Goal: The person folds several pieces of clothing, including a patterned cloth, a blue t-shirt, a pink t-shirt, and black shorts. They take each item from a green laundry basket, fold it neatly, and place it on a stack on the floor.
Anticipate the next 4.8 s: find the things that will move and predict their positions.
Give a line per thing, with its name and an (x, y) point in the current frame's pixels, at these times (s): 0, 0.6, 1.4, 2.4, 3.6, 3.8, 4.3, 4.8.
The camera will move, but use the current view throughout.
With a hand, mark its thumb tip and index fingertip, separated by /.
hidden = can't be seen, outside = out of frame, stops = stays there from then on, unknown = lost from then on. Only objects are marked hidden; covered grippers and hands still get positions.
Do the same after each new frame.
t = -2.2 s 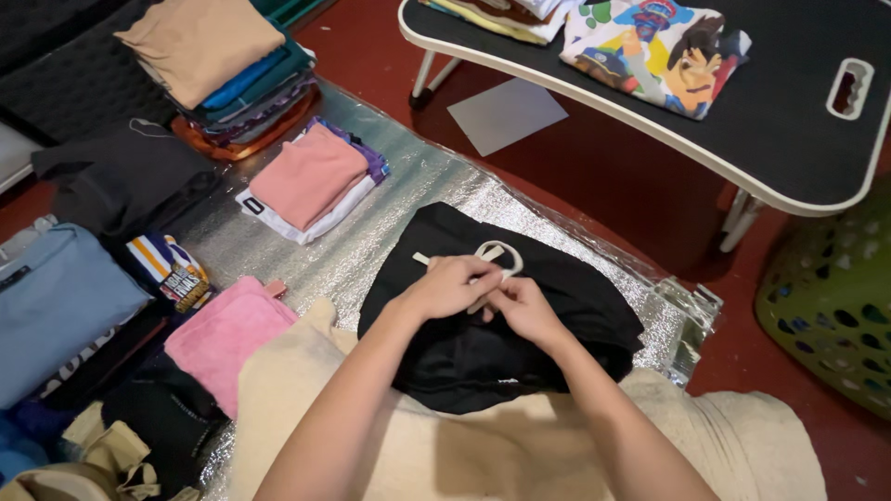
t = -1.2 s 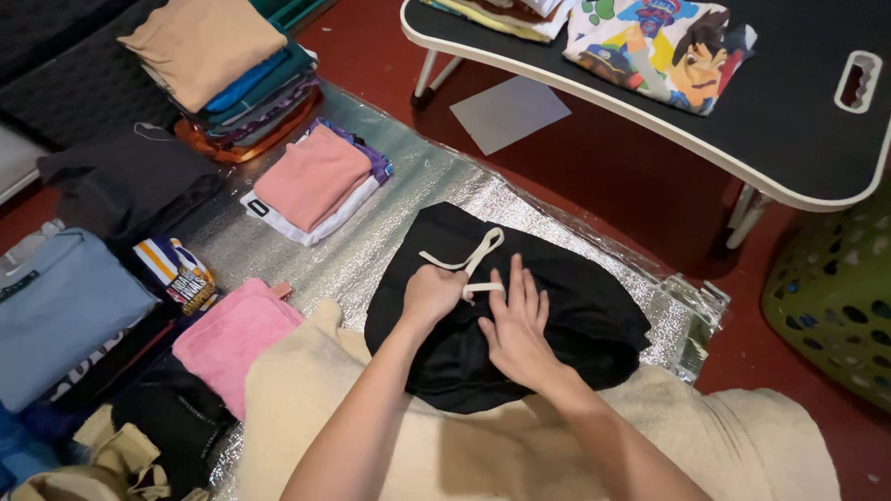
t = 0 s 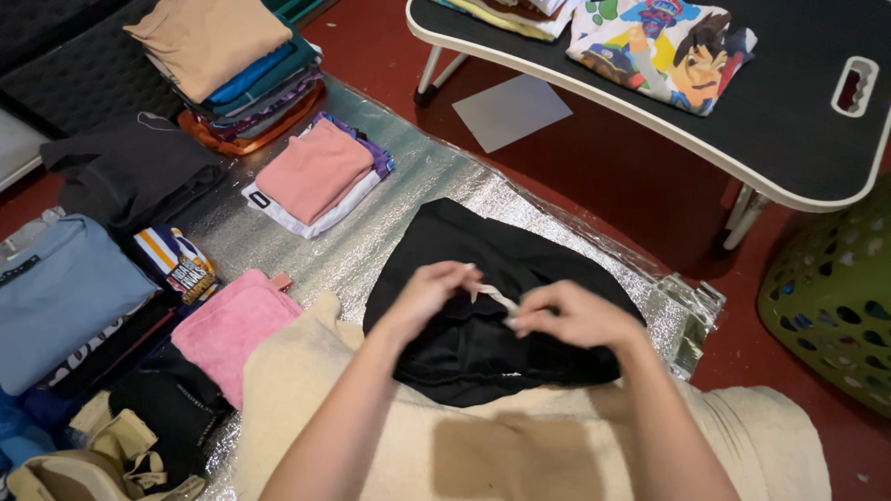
left hand: (463, 269)/(475, 280) (480, 281)/(487, 304) (478, 287)/(472, 290) (441, 279)/(433, 285) (445, 293)/(430, 286) (424, 291)/(411, 283) (441, 333)/(434, 306) (388, 330)/(382, 324)
right hand: (520, 319)/(523, 328) (520, 263)/(532, 232) (493, 286)/(493, 283) (558, 265)/(573, 294) (481, 300)/(482, 292) (485, 300)/(486, 294) (505, 307)/(515, 292) (570, 367)/(575, 355)

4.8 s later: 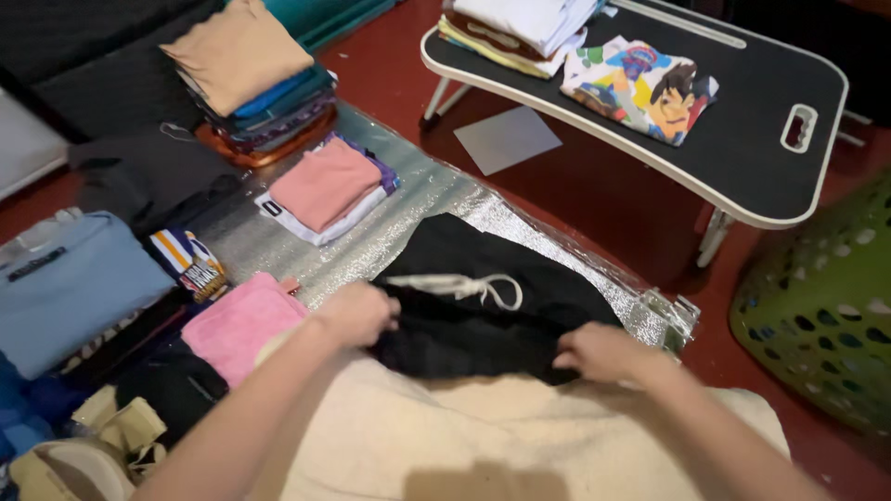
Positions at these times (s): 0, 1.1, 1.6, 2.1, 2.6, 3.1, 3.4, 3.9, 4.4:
black shorts with white drawstring: (484, 303) (526, 221) (525, 202) (522, 244) (566, 247) (529, 192) (493, 196) (493, 265) (481, 293)
left hand: (390, 327)/(384, 321) (315, 106)/(304, 48) (287, 64)/(305, 48) (512, 46)/(527, 31) (475, 102)/(506, 81) (463, 135)/(471, 91) (442, 94)/(458, 39) (432, 313)/(445, 299) (438, 392)/(437, 349)
right hand: (558, 365)/(563, 355) (747, 100)/outside (876, 67)/outside (646, 56)/outside (604, 85)/outside (614, 153)/outside (600, 103)/(608, 64) (567, 308)/(540, 285) (546, 395)/(536, 376)

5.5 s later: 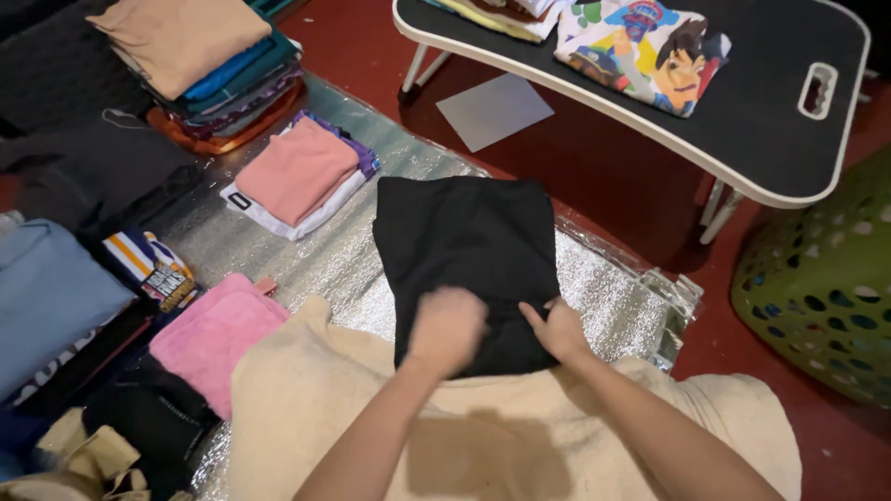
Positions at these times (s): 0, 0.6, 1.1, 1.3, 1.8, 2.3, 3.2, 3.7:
black shorts with white drawstring: (469, 273) (475, 270) (473, 312) (470, 309) (468, 295) (470, 304) (405, 270) (234, 335)
left hand: (478, 332)/(469, 325) (477, 347)/(510, 310) (460, 285)/(462, 267) (440, 257)/(443, 249) (470, 270)/(459, 241) (399, 270)/(362, 256) (304, 291)/(291, 269) (98, 405)/(77, 366)
right hand: (522, 305)/(551, 305) (526, 352)/(525, 282) (548, 302)/(538, 277) (533, 265)/(531, 263) (537, 260)/(556, 255) (537, 276)/(569, 298) (486, 249)/(493, 253) (342, 282)/(347, 257)

